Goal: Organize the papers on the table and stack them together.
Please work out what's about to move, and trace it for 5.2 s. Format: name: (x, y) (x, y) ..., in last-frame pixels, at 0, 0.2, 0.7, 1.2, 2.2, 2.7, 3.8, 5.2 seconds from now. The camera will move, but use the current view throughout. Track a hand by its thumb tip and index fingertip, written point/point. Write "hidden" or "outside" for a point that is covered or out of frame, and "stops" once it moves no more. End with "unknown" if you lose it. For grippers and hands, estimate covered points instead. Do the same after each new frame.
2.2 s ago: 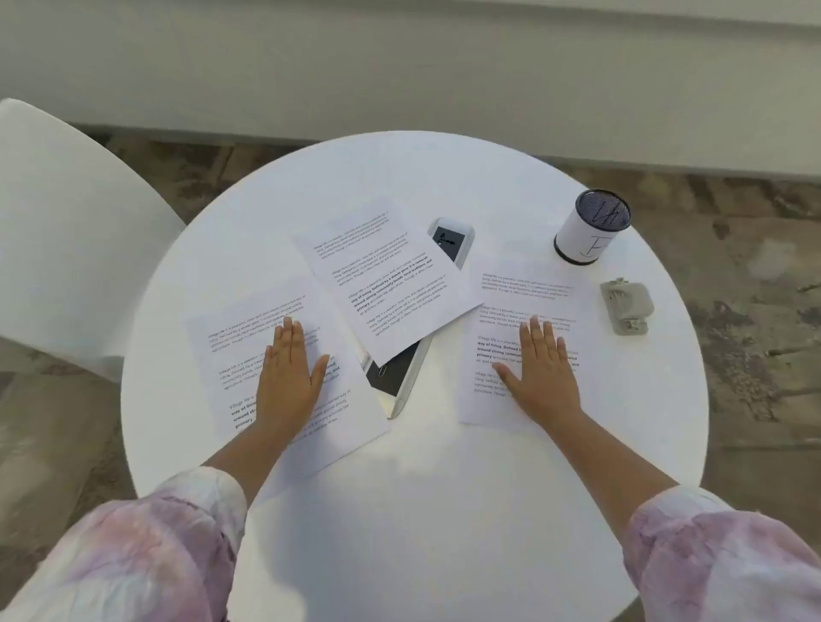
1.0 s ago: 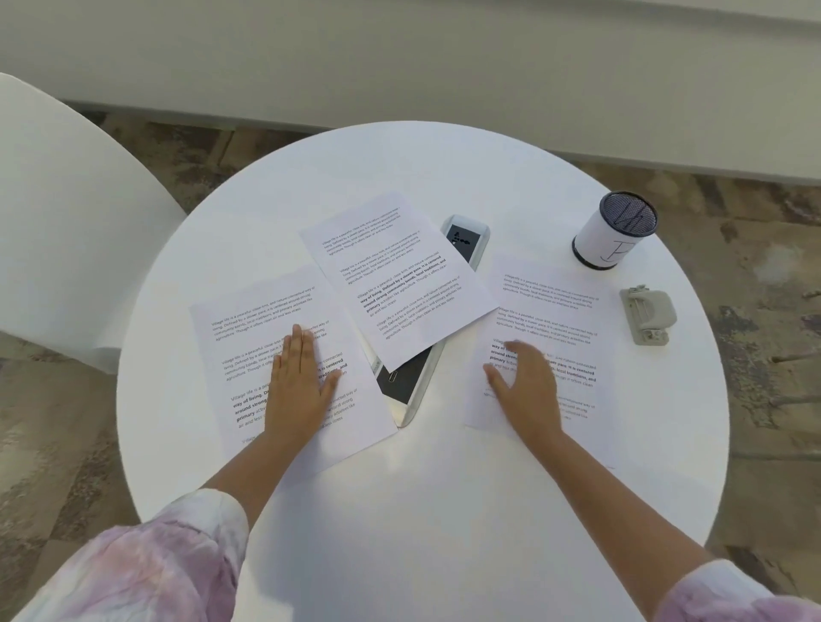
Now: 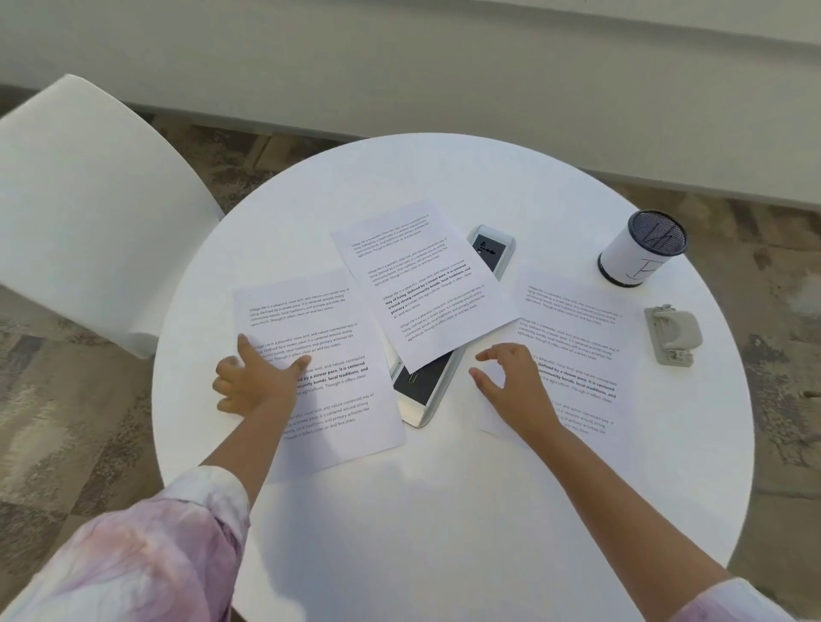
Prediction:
printed paper sheet: (317, 372) (315, 373) (308, 356) (369, 318) (375, 347) (371, 342) (407, 363) hidden
printed paper sheet: (422, 281) (422, 281) (422, 281) (422, 281) (423, 264) (421, 255) (478, 230) (410, 357)
left hand: (307, 355)/(242, 340) (308, 357)/(244, 337) (290, 337)/(285, 326) (347, 335)/(349, 296) (318, 333)/(316, 313) (316, 338)/(309, 317) (345, 332)/(344, 325) (339, 340)/(341, 329)
right hand: (473, 371)/(477, 358) (467, 375)/(470, 362) (461, 376)/(465, 360) (415, 332)/(429, 306) (488, 295)/(505, 287) (483, 282)/(503, 271) (557, 275)/(551, 266) (576, 383)/(634, 384)

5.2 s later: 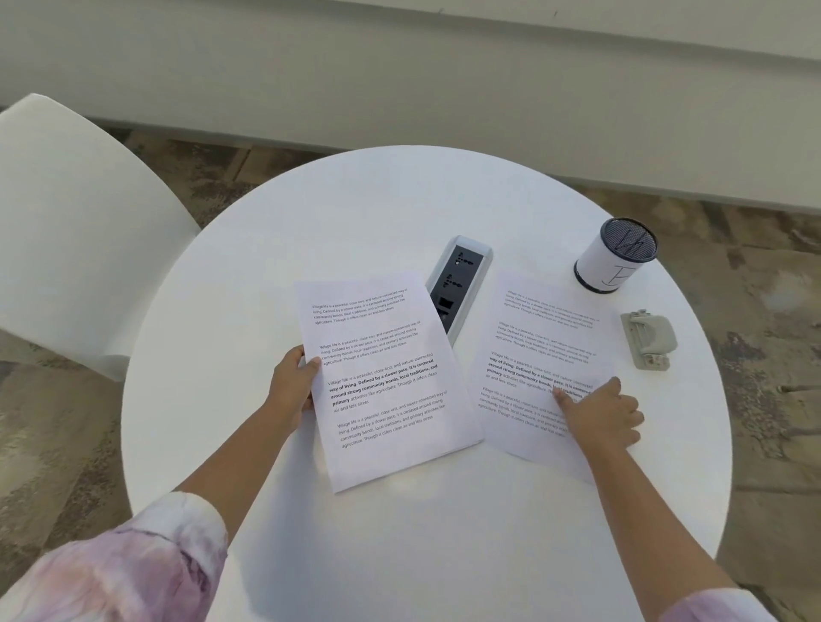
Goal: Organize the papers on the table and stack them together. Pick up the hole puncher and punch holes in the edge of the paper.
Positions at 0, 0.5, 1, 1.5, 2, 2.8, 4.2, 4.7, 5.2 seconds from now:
printed paper sheet: (382, 377) (379, 375) (384, 373) (326, 389) hidden hidden hidden hidden hidden
printed paper sheet: (544, 369) (526, 366) (500, 258) (405, 379) (413, 378) (528, 333) (503, 335) (506, 361) (523, 355)
left hand: (317, 358)/(319, 346) (313, 358)/(318, 346) (319, 355)/(323, 342) (319, 346)/(326, 359) (353, 357)/(357, 343) (451, 345)/(465, 333) (439, 381)/(455, 369) (389, 354)/(400, 340) (430, 368)/(436, 358)
right hand: (556, 392)/(613, 390) (566, 379)/(578, 366) (536, 287)/(564, 245) (440, 369)/(457, 335) (480, 362)/(483, 351) (623, 361)/(612, 335) (567, 405)/(582, 406) (604, 417)/(606, 389) (627, 405)/(628, 378)

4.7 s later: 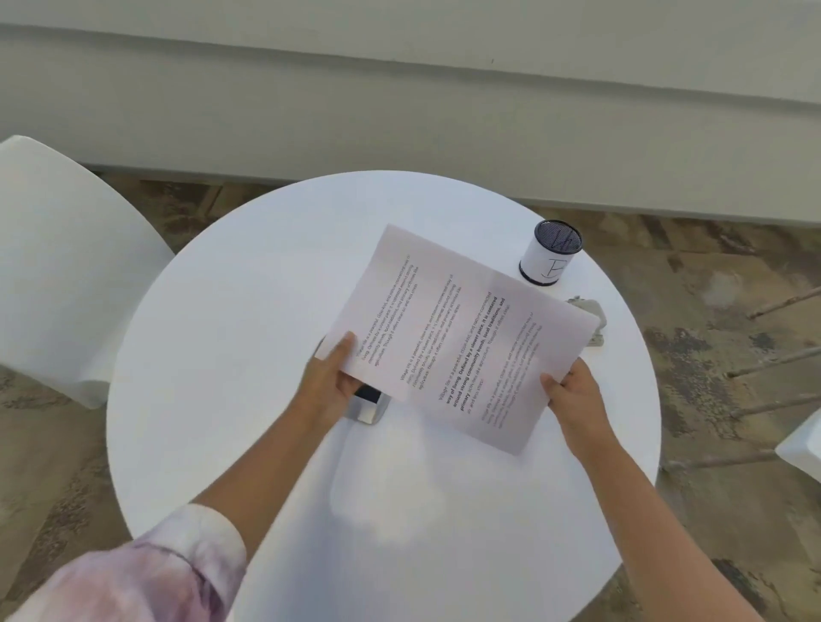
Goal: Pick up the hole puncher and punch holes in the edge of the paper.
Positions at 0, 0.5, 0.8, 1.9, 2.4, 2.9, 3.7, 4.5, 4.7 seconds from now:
printed paper sheet: (459, 340) (472, 331) (479, 357) (456, 325) (488, 305) (479, 320) (437, 313) (457, 313) (440, 319)
left hand: (355, 334)/(364, 325) (390, 342)/(395, 335) (395, 357)/(398, 350) (407, 366)/(399, 349) (402, 320)/(410, 308) (414, 331)/(423, 323) (398, 334)/(403, 323) (354, 319)/(357, 305) (361, 320)/(362, 307)
right hand: (542, 378)/(543, 354) (556, 362)/(556, 341) (568, 375)/(569, 355) (493, 362)/(503, 362) (533, 348)/(539, 323) (529, 359)/(532, 333) (504, 367)/(535, 342) (549, 351)/(545, 336) (538, 351)/(534, 338)

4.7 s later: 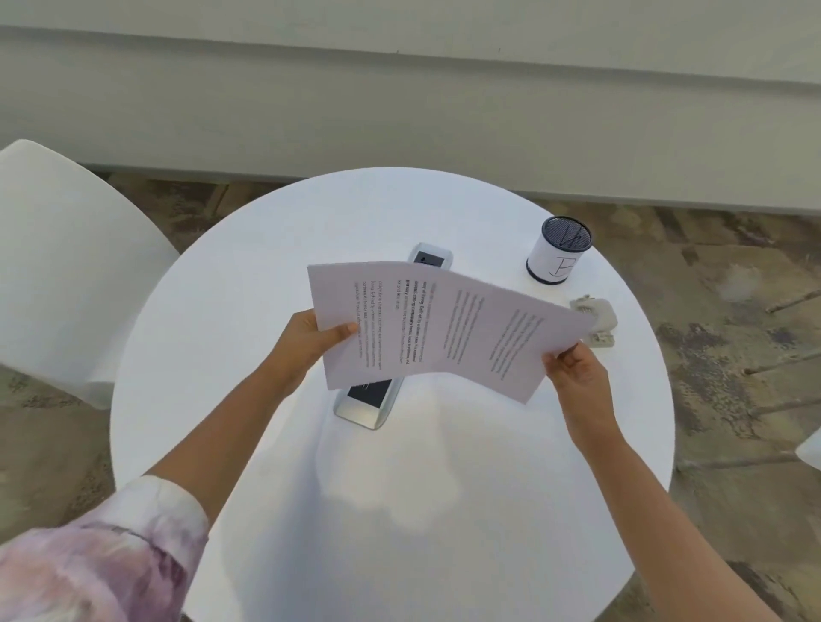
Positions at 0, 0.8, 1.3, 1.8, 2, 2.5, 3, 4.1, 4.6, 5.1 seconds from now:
printed paper sheet: (443, 323) (433, 325) (439, 341) (480, 300) (478, 311) (471, 316) (420, 357) (396, 358) (404, 370) (415, 381)
gray hole puncher: (595, 321) (595, 321) (595, 321) (595, 321) (595, 321) (595, 321) (595, 321) (589, 324) (562, 355) (517, 390)
left hand: (361, 326)/(362, 311) (356, 352)/(355, 336) (381, 383)/(380, 363) (382, 361)/(381, 347) (392, 340)/(398, 326) (405, 330)/(415, 320) (368, 346)/(374, 340) (354, 355)/(357, 347) (361, 366)/(365, 358) (370, 373)/(374, 366)
right hand: (545, 355)/(540, 342) (526, 361)/(521, 342) (492, 360)/(508, 369) (530, 329)/(537, 300) (526, 320)/(531, 300) (517, 327)/(519, 304) (480, 346)/(485, 328) (598, 320)/(611, 328) (572, 355)/(564, 353) (523, 375)/(507, 379)

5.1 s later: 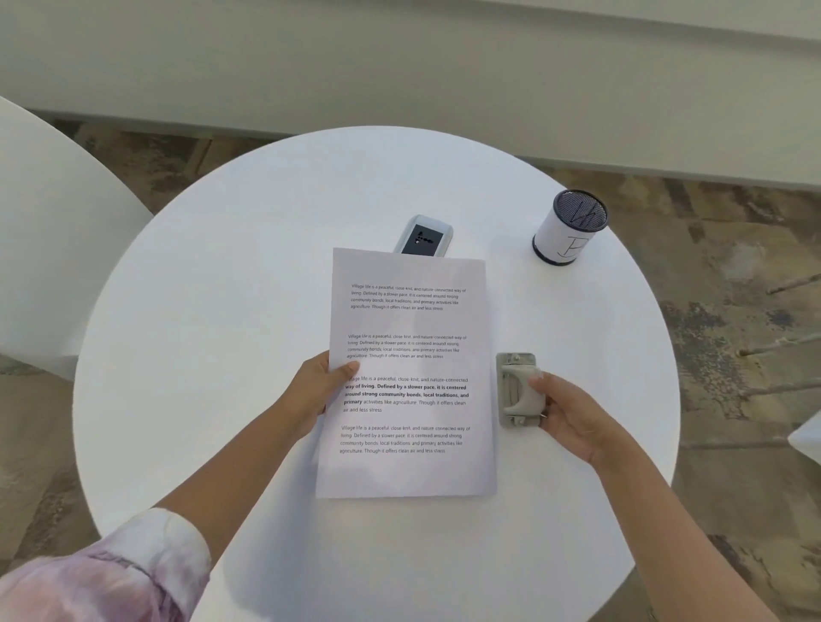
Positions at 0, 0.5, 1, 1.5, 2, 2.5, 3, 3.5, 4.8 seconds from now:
printed paper sheet: (408, 372) (405, 375) (412, 385) (424, 393) (426, 392) (425, 392) (425, 391) (426, 390) (416, 382)
gray hole puncher: (521, 390) (515, 399) (505, 398) (505, 394) (503, 393) (503, 393) (502, 393) (502, 392) (583, 326)
left hand: (359, 363)/(364, 354) (357, 368)/(363, 359) (365, 374)/(372, 366) (377, 387)/(383, 377) (380, 384)/(385, 376) (379, 386)/(385, 376) (379, 385)/(385, 376) (380, 384)/(386, 374) (372, 375)/(378, 366)
right hand: (527, 371)/(508, 372) (527, 385)/(503, 382) (513, 387)/(492, 383) (517, 386)/(497, 380) (516, 387)/(497, 384) (513, 384)/(497, 381) (508, 385)/(500, 379) (509, 380)/(498, 376) (600, 311)/(586, 319)

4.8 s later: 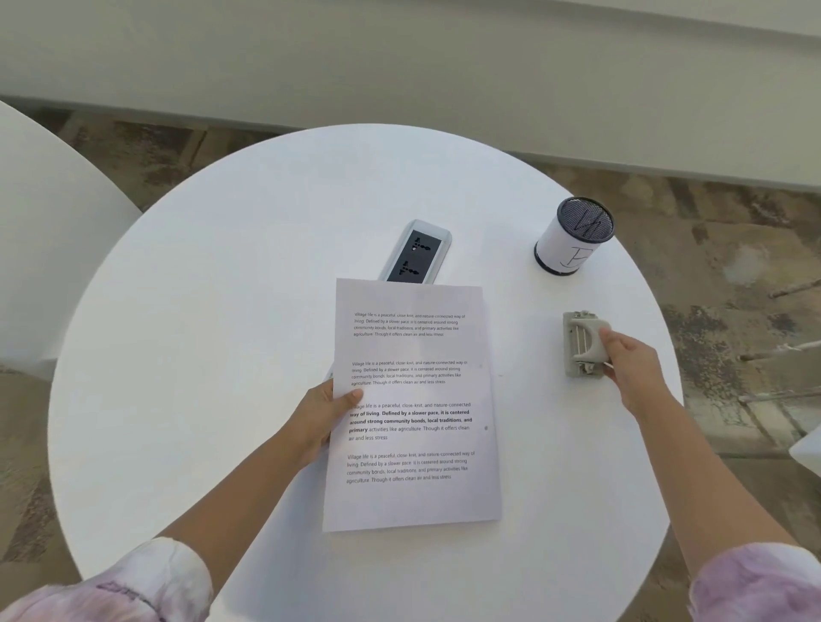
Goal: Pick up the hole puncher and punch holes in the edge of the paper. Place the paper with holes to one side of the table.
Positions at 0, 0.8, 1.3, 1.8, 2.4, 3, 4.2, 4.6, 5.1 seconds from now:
printed paper sheet: (410, 400) (410, 401) (412, 401) (399, 386) (379, 336) (372, 323) (266, 237) (260, 216) (263, 222)
left hand: (364, 392)/(371, 382) (362, 393)/(368, 384) (363, 392)/(370, 382) (347, 380)/(357, 368) (308, 378)/(317, 357) (306, 365)/(315, 354) (183, 278)/(188, 268) (184, 244)/(189, 235) (192, 249)/(198, 244)
right hand: (603, 327)/(589, 334) (613, 316)/(609, 334) (599, 316)/(637, 311) (460, 372)/(473, 352) (463, 373)/(452, 365) (460, 357)/(447, 356) (338, 284)/(342, 265) (320, 255)/(325, 241) (324, 255)/(330, 244)

